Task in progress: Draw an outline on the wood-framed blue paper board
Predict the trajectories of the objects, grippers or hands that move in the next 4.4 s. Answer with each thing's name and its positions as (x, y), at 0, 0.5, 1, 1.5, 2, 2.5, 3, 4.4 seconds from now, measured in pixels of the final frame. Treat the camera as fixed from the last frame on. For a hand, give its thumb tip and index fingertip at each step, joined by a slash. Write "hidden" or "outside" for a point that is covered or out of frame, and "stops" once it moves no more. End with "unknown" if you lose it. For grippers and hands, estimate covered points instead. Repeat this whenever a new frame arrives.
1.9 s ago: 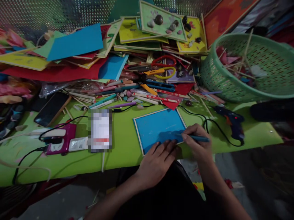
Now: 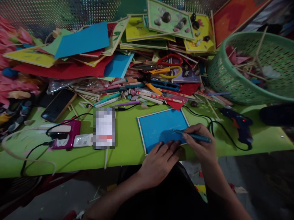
blue pen: (193, 136) (191, 135) (189, 136) (191, 138) (203, 137) (203, 133) (203, 132) (194, 130)
right hand: (183, 133)/(186, 134) (182, 133)/(184, 134) (180, 135)/(183, 135) (181, 136)/(185, 138) (193, 132)/(195, 134) (193, 127)/(197, 131) (194, 127)/(198, 131) (184, 129)/(187, 130)

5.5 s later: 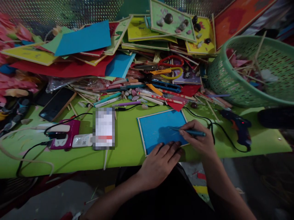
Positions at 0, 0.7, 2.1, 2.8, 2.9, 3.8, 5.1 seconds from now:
blue pen: (189, 131) (188, 128) (199, 128) (201, 131) (201, 131) (193, 128) (194, 129)
right hand: (180, 131)/(182, 131) (180, 128)/(182, 128) (189, 124)/(193, 127) (192, 127)/(195, 130) (192, 127)/(195, 131) (184, 126)/(187, 127) (185, 127)/(188, 129)

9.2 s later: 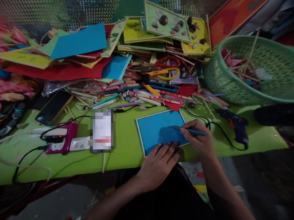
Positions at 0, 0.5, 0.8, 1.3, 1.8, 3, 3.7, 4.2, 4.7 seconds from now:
blue pen: (190, 131) (194, 130) (196, 130) (198, 126) (187, 127) (181, 128) (187, 128) (186, 128) (182, 129)
right hand: (181, 129)/(183, 130) (185, 127)/(188, 129) (187, 127)/(190, 129) (190, 126)/(192, 123) (179, 125)/(182, 127) (174, 127)/(177, 128) (179, 126)/(182, 128) (178, 126)/(181, 129) (174, 128)/(178, 130)

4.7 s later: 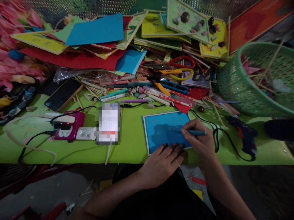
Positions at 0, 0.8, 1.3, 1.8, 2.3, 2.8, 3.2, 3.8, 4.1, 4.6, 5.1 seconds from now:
blue pen: (190, 131) (192, 132) (189, 131) (187, 132) (189, 133) (190, 132) (190, 132) (199, 137) (203, 140) (199, 138) (199, 138)

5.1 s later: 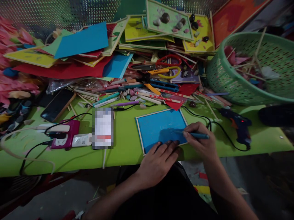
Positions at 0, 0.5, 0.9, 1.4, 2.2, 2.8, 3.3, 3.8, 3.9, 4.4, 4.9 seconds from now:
blue pen: (192, 134) (196, 134) (194, 134) (196, 134) (196, 133) (203, 132) (199, 132) (202, 132) (210, 132) (222, 132) (221, 131)
left hand: (173, 160)/(179, 150) (172, 159)/(179, 150) (172, 160)/(178, 150) (172, 159)/(178, 150) (172, 159)/(178, 150) (173, 159)/(179, 149) (173, 159)/(179, 150) (172, 160)/(178, 149) (172, 160)/(178, 149) (168, 162)/(173, 158) (144, 152)/(146, 142)
right hand: (183, 131)/(187, 133) (187, 131)/(191, 133) (185, 131)/(189, 133) (188, 130)/(190, 132) (188, 129)/(190, 132) (194, 128)/(196, 131) (191, 128)/(193, 131) (194, 127)/(197, 130) (202, 127)/(205, 130) (217, 128)/(218, 128) (219, 129)/(218, 128)

